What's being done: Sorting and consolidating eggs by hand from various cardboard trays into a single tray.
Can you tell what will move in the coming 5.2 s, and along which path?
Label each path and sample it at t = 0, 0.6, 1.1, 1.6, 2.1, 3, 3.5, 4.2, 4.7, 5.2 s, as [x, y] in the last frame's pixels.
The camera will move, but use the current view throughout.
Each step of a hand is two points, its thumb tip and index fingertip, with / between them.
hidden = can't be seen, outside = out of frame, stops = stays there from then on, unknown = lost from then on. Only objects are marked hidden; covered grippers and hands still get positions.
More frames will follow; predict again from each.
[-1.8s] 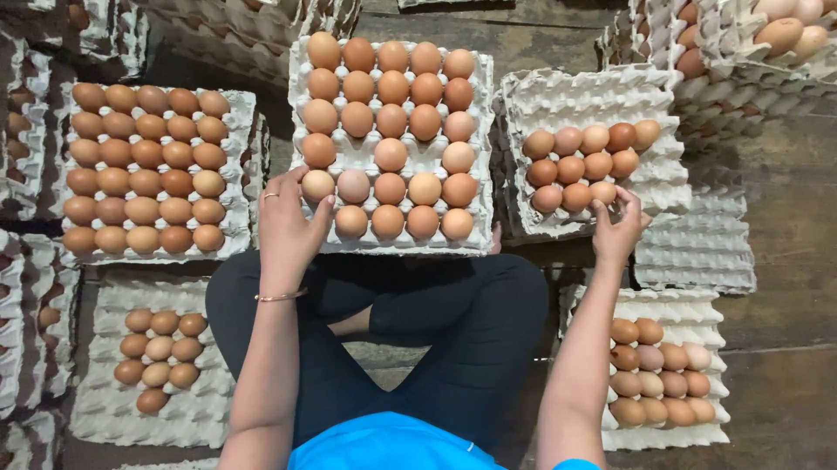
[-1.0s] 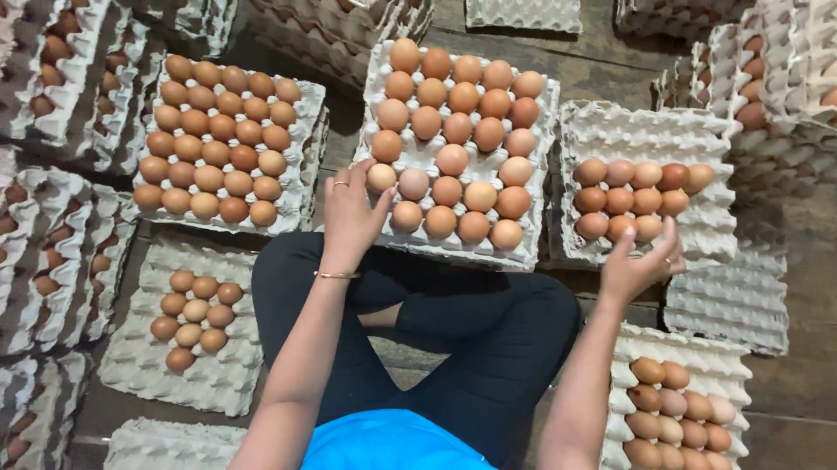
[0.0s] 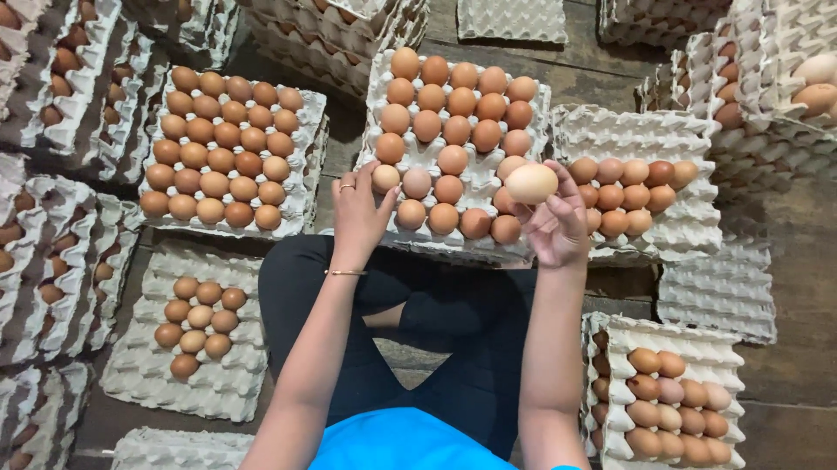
cream egg: [531, 183] [572, 233] [640, 259] [702, 211] [690, 193] [687, 199] stops
brown egg: [506, 200] [506, 200] [506, 200] [506, 200] [506, 200] [518, 199] [574, 223] [671, 227] [668, 222] [662, 224]
right hand: [549, 198]/[549, 162] [570, 250]/[594, 217] [652, 267]/[664, 251] [696, 214]/[727, 208] [682, 200]/[705, 179] [513, 206]/[531, 191] [588, 239]/[597, 207] [657, 233]/[687, 216] [654, 228]/[680, 209] [540, 182]/[558, 162]

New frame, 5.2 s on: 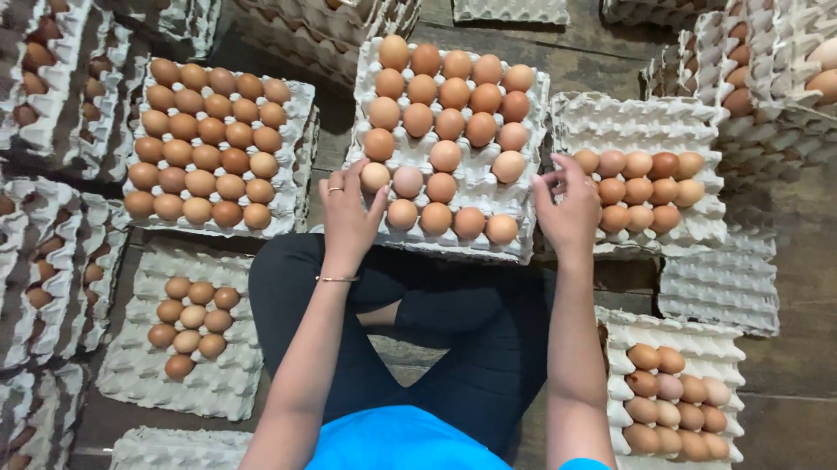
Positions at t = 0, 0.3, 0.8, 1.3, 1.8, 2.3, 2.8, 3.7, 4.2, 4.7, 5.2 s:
pale peach egg: [509, 166] [509, 165] [547, 194] [696, 228] [684, 217] [678, 219] [672, 222] stops
brown egg: [485, 99] [485, 99] [485, 99] [485, 99] [485, 99] [485, 99] [477, 100] [528, 126] [602, 137] [596, 142] [577, 145]
right hand: [533, 179]/[550, 158] [486, 169]/[520, 160] [552, 214]/[565, 178] [693, 234]/[720, 225] [675, 228]/[698, 209] [668, 210]/[690, 182] [471, 110]/[486, 90] [554, 127]/[549, 107] [593, 143]/[615, 125] [585, 148]/[605, 133] [482, 144]/[489, 115]

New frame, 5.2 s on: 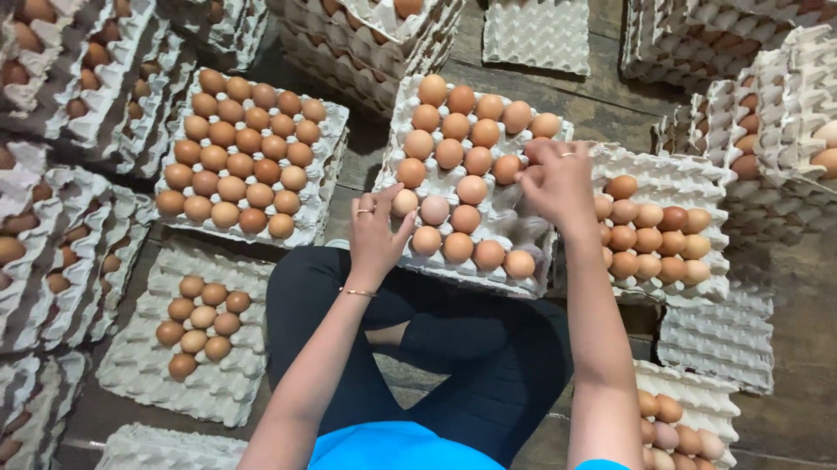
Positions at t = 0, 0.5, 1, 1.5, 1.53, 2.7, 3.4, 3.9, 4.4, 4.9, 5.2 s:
brown egg: [507, 168] [508, 166] [514, 197] [549, 205] [554, 206] [597, 178] [595, 182] stops
pinkish tan egg: [517, 116] [517, 116] [517, 116] [517, 116] [517, 116] [517, 116] [517, 116] [517, 116] [520, 119] [501, 163] [487, 180]
right hand: [518, 178]/[528, 152] [505, 183]/[509, 148] [522, 195]/[525, 179] [546, 219]/[561, 180] [549, 221]/[566, 182] [585, 187]/[608, 171] [587, 189]/[607, 179] [532, 139]/[533, 100] [527, 135]/[519, 106] [508, 156]/[511, 141] [492, 181]/[490, 160]

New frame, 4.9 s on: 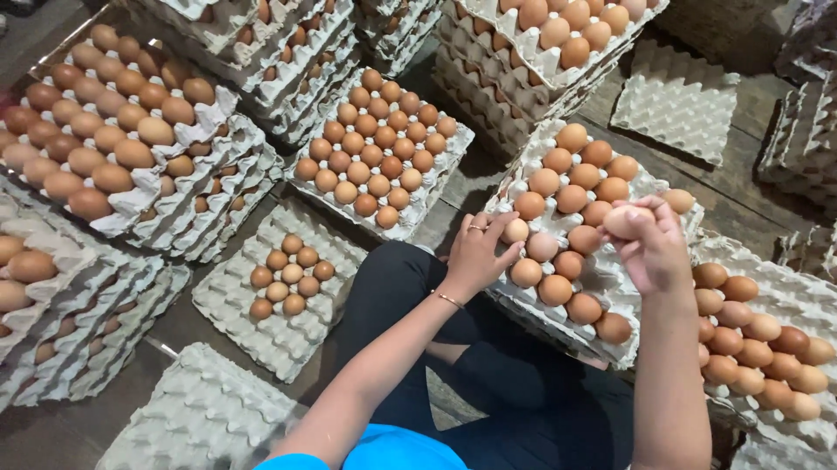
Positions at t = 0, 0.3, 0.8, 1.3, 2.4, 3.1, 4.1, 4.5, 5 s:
pinkish tan egg: [628, 222] [613, 234] [629, 249] [661, 271] outside outside stops
small cream egg: [515, 231] [515, 231] [515, 231] [515, 231] [515, 231] [515, 231] [515, 231] [516, 232] [501, 222]
left hand: [517, 244]/[515, 213] [517, 245]/[514, 214] [523, 245]/[518, 212] [527, 245]/[524, 212] [521, 242]/[521, 211] [521, 243]/[521, 212] [523, 247]/[519, 215] [524, 248]/[519, 217] [494, 224]/[492, 205]
right hand: [636, 217]/[641, 203] [615, 236]/[617, 216] [598, 254]/[625, 232] [634, 286]/[672, 244] outside [817, 395]/outside [578, 331]/[598, 288] [570, 323]/[588, 291] [568, 326]/[587, 293]

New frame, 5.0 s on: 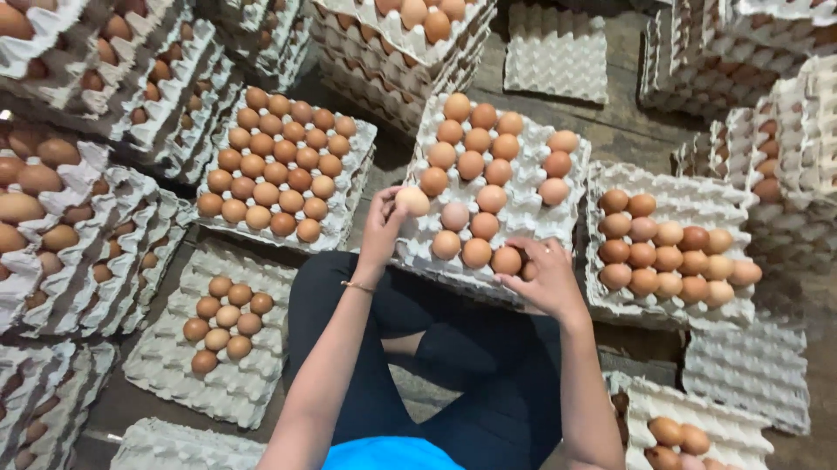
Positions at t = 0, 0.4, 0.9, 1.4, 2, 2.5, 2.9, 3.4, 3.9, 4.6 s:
small cream egg: [412, 201] [355, 208] [335, 228] [223, 314] [248, 346] [249, 344] stops
brown egg: [506, 261] [506, 261] [506, 261] [506, 261] [506, 261] [506, 261] [506, 261] [506, 261] [518, 239] [516, 237]
left hand: [405, 204]/[400, 187] [339, 201]/[363, 191] [318, 224]/[344, 203] [233, 307]/[225, 295] [264, 356]/[250, 335] [266, 354]/[250, 335] [261, 357]/[252, 334] [264, 353]/[248, 339] [298, 255]/[287, 238] [446, 263]/[444, 221]
right hand: [499, 280]/[508, 245] [498, 280]/[507, 246] [497, 279]/[505, 243] [494, 281]/[503, 244] [497, 277]/[506, 243] [494, 276]/[499, 242] [495, 275]/[502, 242] [498, 274]/[507, 239] [503, 259]/[526, 222] [500, 255]/[523, 227]

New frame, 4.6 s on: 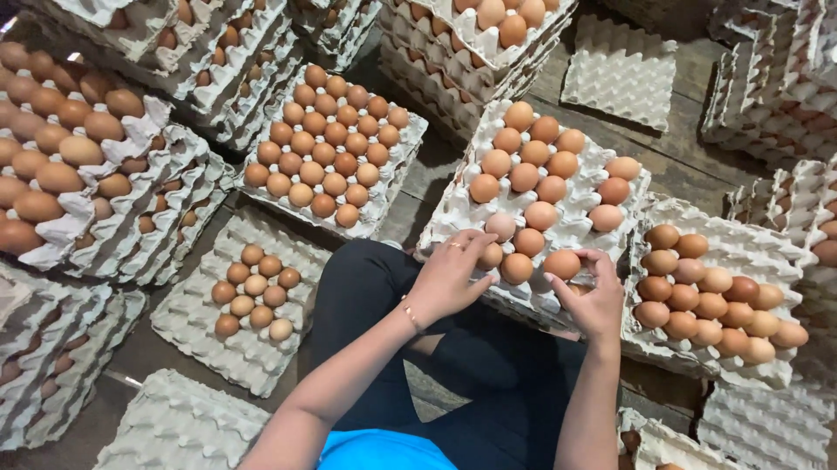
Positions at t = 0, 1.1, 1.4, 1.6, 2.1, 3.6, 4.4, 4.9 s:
brown egg: [562, 264] [539, 242] [545, 246] [549, 248] [559, 255] stops
peach egg: [540, 215] [540, 215] [540, 215] [540, 215] [542, 213] [500, 195] [385, 200] [275, 220]
left hand: [492, 280]/[497, 237] [266, 370]/[247, 365] [397, 231]/[397, 213] [506, 167]/[507, 149] [532, 170]/[528, 149] [489, 190]/[502, 181] [377, 189]/[388, 178] [274, 223]/[266, 204]
right hand: [544, 279]/[573, 255] [530, 237]/[553, 215] [534, 224]/[559, 206] [531, 229]/[554, 214] [531, 220]/[543, 204] [506, 210]/[514, 173] [490, 231]/[494, 214] [492, 228]/[492, 216]

